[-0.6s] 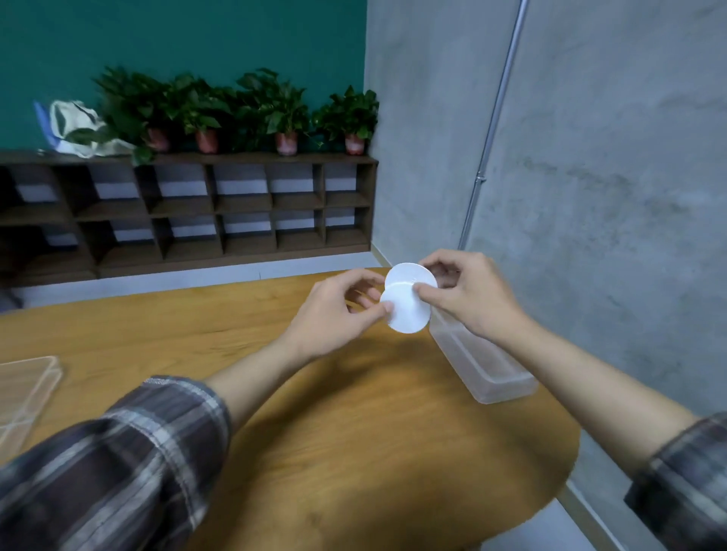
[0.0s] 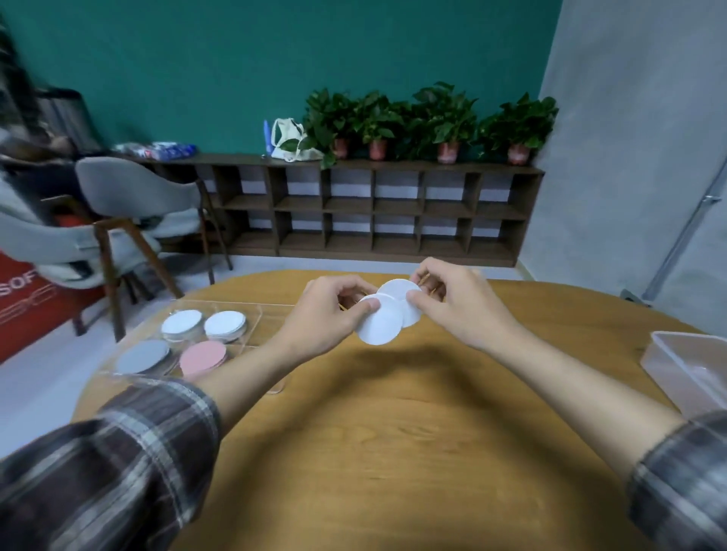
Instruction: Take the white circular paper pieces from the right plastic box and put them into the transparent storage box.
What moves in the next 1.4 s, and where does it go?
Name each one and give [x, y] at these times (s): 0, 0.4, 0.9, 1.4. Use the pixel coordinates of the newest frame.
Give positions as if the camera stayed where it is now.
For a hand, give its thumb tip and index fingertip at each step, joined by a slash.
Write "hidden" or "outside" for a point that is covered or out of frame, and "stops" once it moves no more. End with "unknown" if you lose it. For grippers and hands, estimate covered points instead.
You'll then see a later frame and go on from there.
white circular paper piece: [378, 320] [233, 319] [174, 306] [180, 324]
white circular paper piece: [401, 300] [276, 307] [231, 309] [217, 323]
left hand: [375, 302]/[379, 302] [224, 306]/[223, 304] [161, 301]/[154, 300] [169, 321]/[162, 322]
right hand: [411, 295]/[414, 290] [289, 298]/[287, 290] [240, 301]/[243, 294] [230, 317]/[227, 314]

